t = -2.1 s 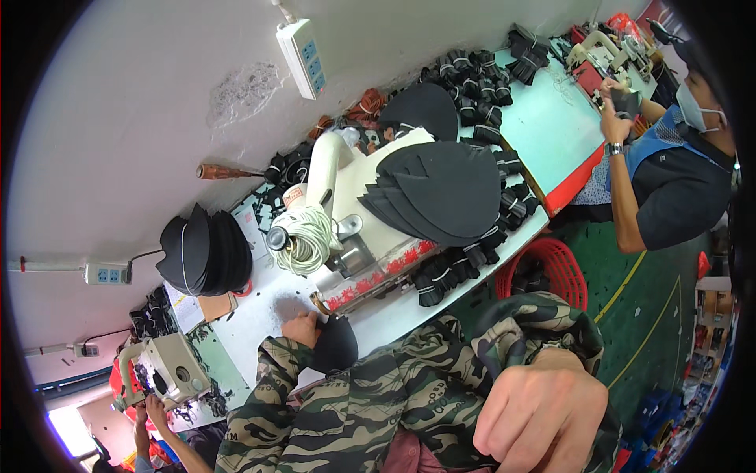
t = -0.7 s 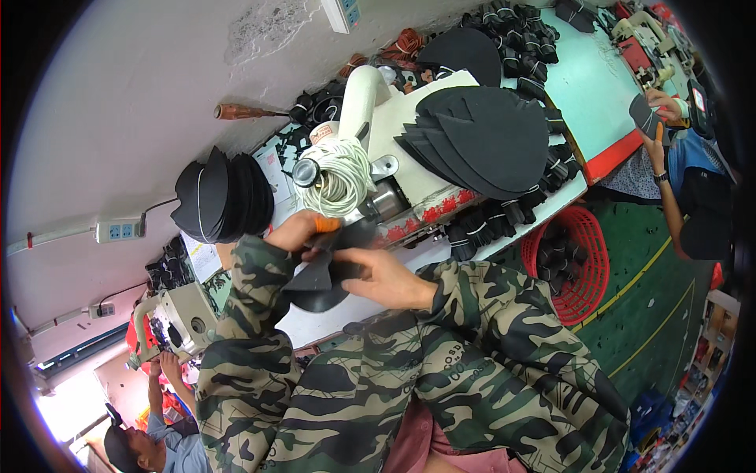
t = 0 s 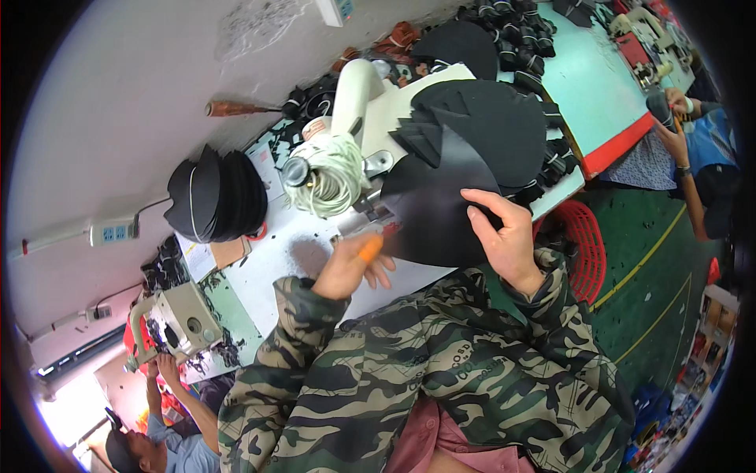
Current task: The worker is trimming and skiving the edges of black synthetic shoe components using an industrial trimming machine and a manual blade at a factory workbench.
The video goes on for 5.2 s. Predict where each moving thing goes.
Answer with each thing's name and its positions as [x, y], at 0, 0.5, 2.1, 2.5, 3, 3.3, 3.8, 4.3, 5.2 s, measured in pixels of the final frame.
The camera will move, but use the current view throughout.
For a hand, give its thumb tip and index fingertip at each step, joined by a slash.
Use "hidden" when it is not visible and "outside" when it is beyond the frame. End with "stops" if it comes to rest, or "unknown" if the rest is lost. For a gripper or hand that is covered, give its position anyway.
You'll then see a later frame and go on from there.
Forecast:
black shoe piece: [439, 203] [404, 194] hidden hidden hidden hidden hidden hidden hidden
stack of black shoe pieces: [490, 125] [490, 125] [493, 303] [445, 325] [141, 224] [189, 193] stops
bundle of black shoe pieces: [456, 48] [456, 48] [456, 48] [456, 48] [456, 48] [456, 48] [444, 58] outside [364, 330]
left hand: [376, 238]/[388, 243] [362, 215]/[367, 219] [447, 265]/[450, 232] [404, 272]/[413, 263] [146, 232]/[129, 224] [219, 208]/[190, 195] [276, 329]/[273, 325] [353, 218]/[398, 200] [342, 314]/[331, 307]
right hand: [470, 211]/[463, 193] [431, 217]/[422, 188] [548, 247]/[530, 196] [450, 278]/[436, 262] [427, 240]/[416, 231] [498, 135]/[492, 123] [466, 64]/[488, 64] [613, 41]/outside [385, 336]/[385, 303]

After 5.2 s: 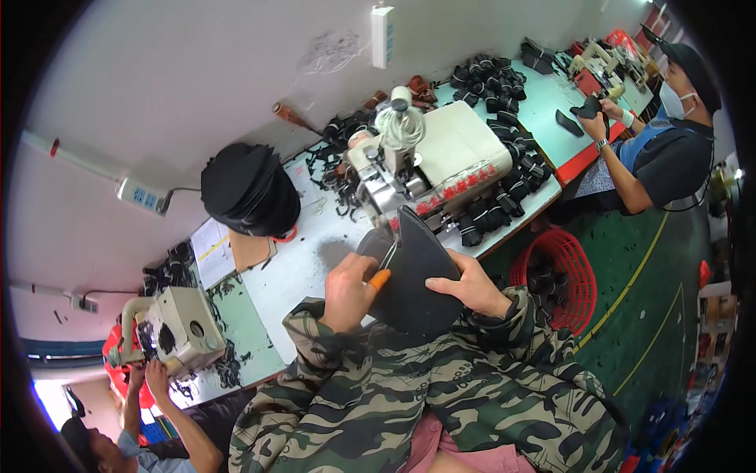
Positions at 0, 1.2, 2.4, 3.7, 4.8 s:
bundle of black shoe pieces: [411, 274] [405, 292] [402, 295] [413, 285] [413, 290]
thin stack of black shoe pieces: hidden hidden [262, 300] [284, 307] [284, 307]
left hand: [384, 274]/[375, 265] [384, 278]/[377, 265] [233, 300]/[232, 300] [344, 274]/[341, 264] [415, 287]/[409, 285]
right hand: [429, 282]/[424, 260] [414, 304]/[430, 289] [423, 298]/[422, 287] [433, 299]/[432, 290] [423, 295]/[427, 290]

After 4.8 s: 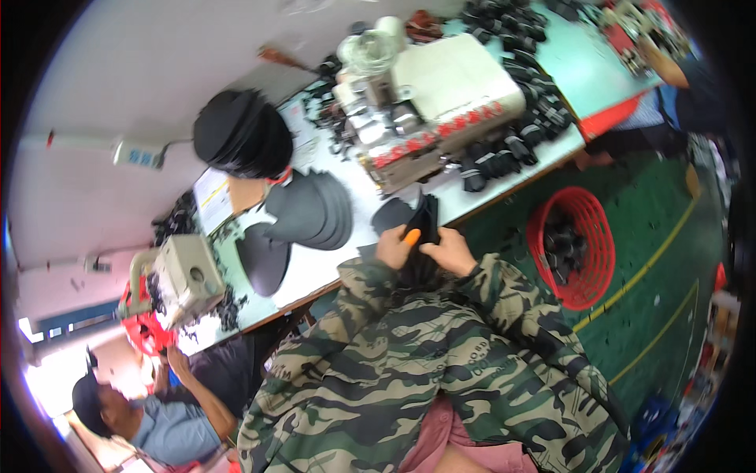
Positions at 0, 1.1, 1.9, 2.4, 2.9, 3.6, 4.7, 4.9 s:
bundle of black shoe pieces: [412, 239] [404, 233] [396, 231] [407, 235] [405, 228] [404, 233] [318, 208] [316, 207]
left hand: [416, 235]/[411, 233] [414, 256]/[404, 233] [388, 242]/[390, 235] [291, 207]/[283, 196] [418, 248]/[411, 235] [353, 239]/[346, 226] [271, 264]/[257, 278] [266, 263]/[256, 277]
right hand: [423, 245]/[429, 239] [422, 238]/[419, 239] [410, 229]/[409, 239] [429, 235]/[423, 235] [427, 231]/[421, 239] [425, 242]/[420, 237] [344, 203]/[365, 189] [327, 199]/[355, 196]

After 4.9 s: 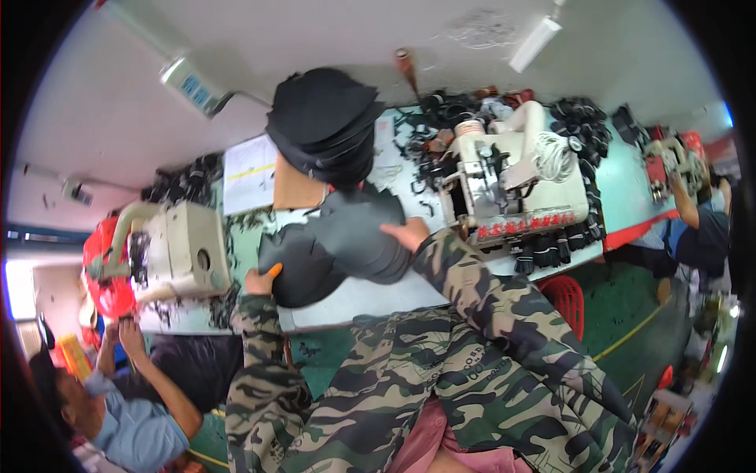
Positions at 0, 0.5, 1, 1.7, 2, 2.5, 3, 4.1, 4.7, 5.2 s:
bundle of black shoe pieces: [364, 232] [468, 205] [368, 269] [447, 267] [462, 275] [453, 283] [541, 230] stops
black shoe piece: hidden hidden hidden hidden hidden hidden hidden [448, 247] [496, 245] [504, 219]
left hand: [279, 265]/[260, 275] [285, 262]/[269, 251] [306, 265]/[290, 260] [410, 256]/[396, 232] [405, 266]/[404, 231] [339, 272]/[315, 249] [373, 254]/[370, 224] [443, 214]/[442, 220] [483, 226]/[475, 229] [458, 207]/[458, 211]
right hand: [381, 229]/[400, 232] [388, 245]/[382, 218] [380, 269]/[379, 258] [421, 284]/[439, 272] [415, 288]/[430, 284] [415, 294]/[428, 290] [453, 282]/[454, 272] [468, 255]/[459, 234] [506, 235]/[498, 226] [534, 226]/[532, 204]

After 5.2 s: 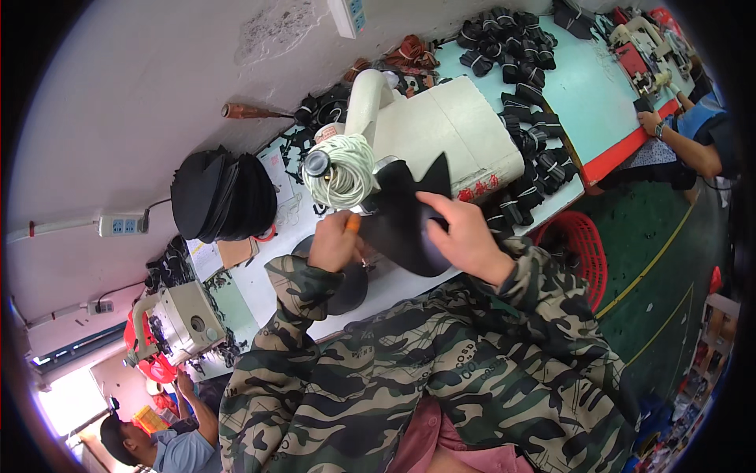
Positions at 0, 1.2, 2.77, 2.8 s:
black shoe piece: [405, 216] [458, 139] stops
black shoe piece: hidden [379, 269] [454, 157] [459, 125]
left hand: [352, 221]/[361, 221] [355, 261]/[358, 269] [335, 220]/[335, 217] [322, 221]/[318, 216]
right hand: [433, 221]/[422, 194] [402, 273]/[389, 256] [490, 164]/[475, 139] [505, 150]/[489, 122]

